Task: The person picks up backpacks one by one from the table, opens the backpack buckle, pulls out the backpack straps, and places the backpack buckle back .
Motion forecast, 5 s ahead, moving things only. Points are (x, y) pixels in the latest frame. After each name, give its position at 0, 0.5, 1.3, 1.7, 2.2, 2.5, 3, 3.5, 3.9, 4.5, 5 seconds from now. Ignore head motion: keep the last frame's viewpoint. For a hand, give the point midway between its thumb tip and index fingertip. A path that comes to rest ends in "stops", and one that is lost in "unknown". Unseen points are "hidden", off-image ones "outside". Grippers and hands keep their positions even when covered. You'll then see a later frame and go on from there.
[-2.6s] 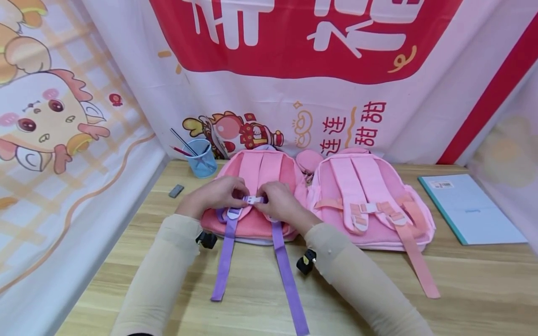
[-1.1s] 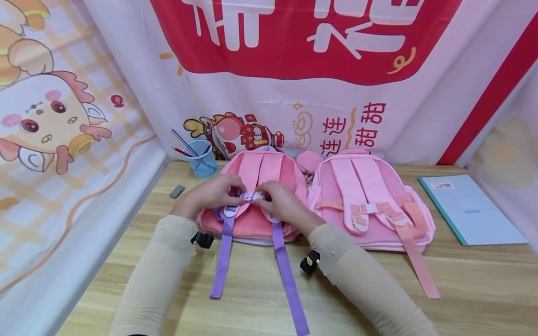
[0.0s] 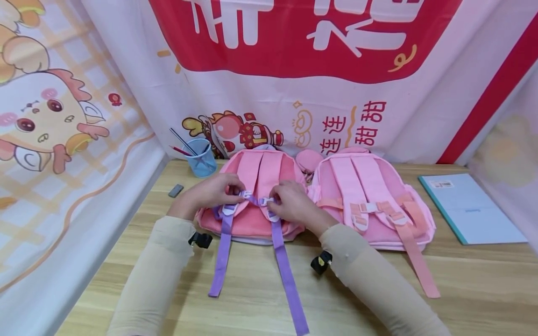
left hand: (242, 197) (240, 193) (236, 185) stops
right hand: (266, 202) (257, 199) (245, 195) (246, 190) (245, 181) (246, 182) (245, 184) (243, 182) (240, 183) (251, 188) (247, 186)

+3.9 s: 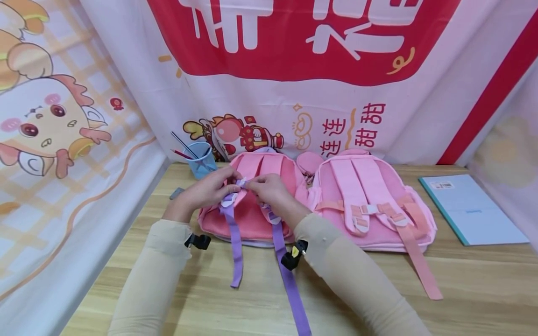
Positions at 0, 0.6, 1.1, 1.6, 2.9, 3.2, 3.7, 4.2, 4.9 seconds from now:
right hand: (241, 185) (252, 190) (248, 189) (243, 189) (245, 188) (245, 187) (246, 185) (247, 186) (253, 188)

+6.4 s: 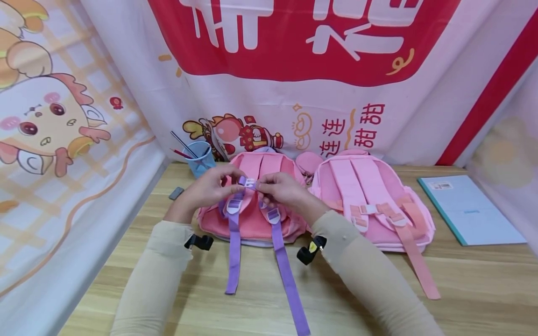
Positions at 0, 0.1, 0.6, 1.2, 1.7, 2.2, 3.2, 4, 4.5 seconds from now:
left hand: (242, 184) (242, 184) (244, 185) (246, 188) (246, 191) (246, 195) (244, 185) stops

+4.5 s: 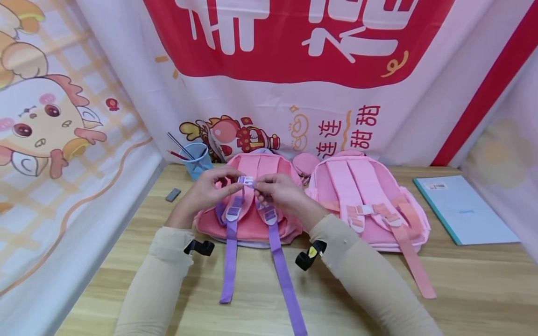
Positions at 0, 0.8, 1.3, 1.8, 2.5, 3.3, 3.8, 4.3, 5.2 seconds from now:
left hand: (241, 183) (242, 184) (241, 185) (242, 187) (243, 192) (242, 195) (240, 194) (241, 194) (244, 195)
right hand: (249, 185) (249, 187) (246, 187) (246, 184) (247, 185) (252, 179) (254, 179) (262, 181) (262, 183)

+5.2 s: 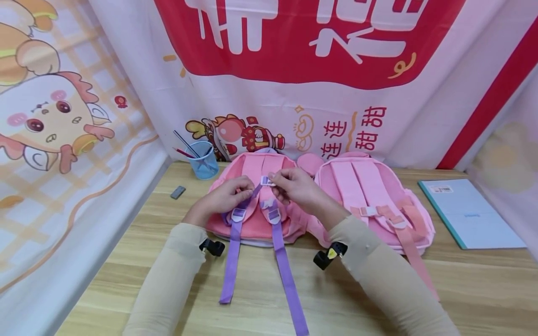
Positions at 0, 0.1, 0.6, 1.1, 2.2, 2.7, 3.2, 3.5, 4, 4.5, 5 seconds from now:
left hand: (249, 194) (249, 195) (251, 199) (253, 205) (252, 205) (254, 203) (267, 192) (288, 193) (326, 199) (347, 205) (356, 212)
right hand: (267, 182) (268, 183) (284, 189) (293, 199) (296, 206) (300, 202) (321, 196) (340, 194) (369, 198) (373, 207) (368, 211)

